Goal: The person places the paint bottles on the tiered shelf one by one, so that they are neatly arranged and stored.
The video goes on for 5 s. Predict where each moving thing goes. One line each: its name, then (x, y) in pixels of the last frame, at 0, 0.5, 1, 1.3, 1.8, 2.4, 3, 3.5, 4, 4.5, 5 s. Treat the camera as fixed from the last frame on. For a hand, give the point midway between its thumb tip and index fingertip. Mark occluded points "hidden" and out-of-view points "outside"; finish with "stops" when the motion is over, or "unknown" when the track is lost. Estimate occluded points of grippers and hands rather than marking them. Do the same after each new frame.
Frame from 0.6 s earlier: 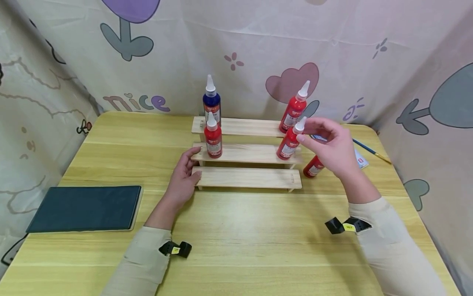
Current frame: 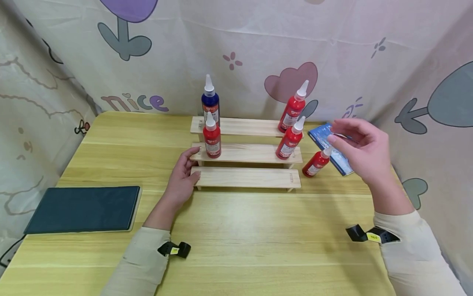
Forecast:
red paint bottle with white nozzle: (317, 163) (317, 163) (316, 163) (316, 164) (318, 164) (322, 166) (308, 166) (281, 165) (252, 161) (226, 161) (213, 167)
right hand: (331, 128) (331, 144) (319, 157) (320, 158) (323, 157) (330, 160) (317, 158) (288, 157) (256, 152) (224, 152) (207, 159)

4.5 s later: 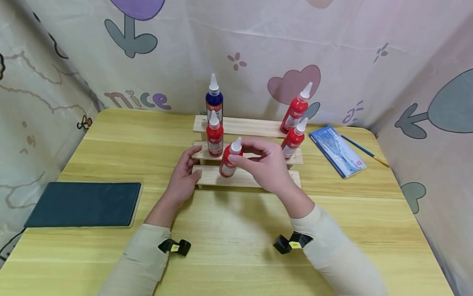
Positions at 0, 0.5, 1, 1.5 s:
red paint bottle with white nozzle: (231, 160) (217, 165) stops
right hand: (227, 151) (210, 158) (208, 159) (207, 160)

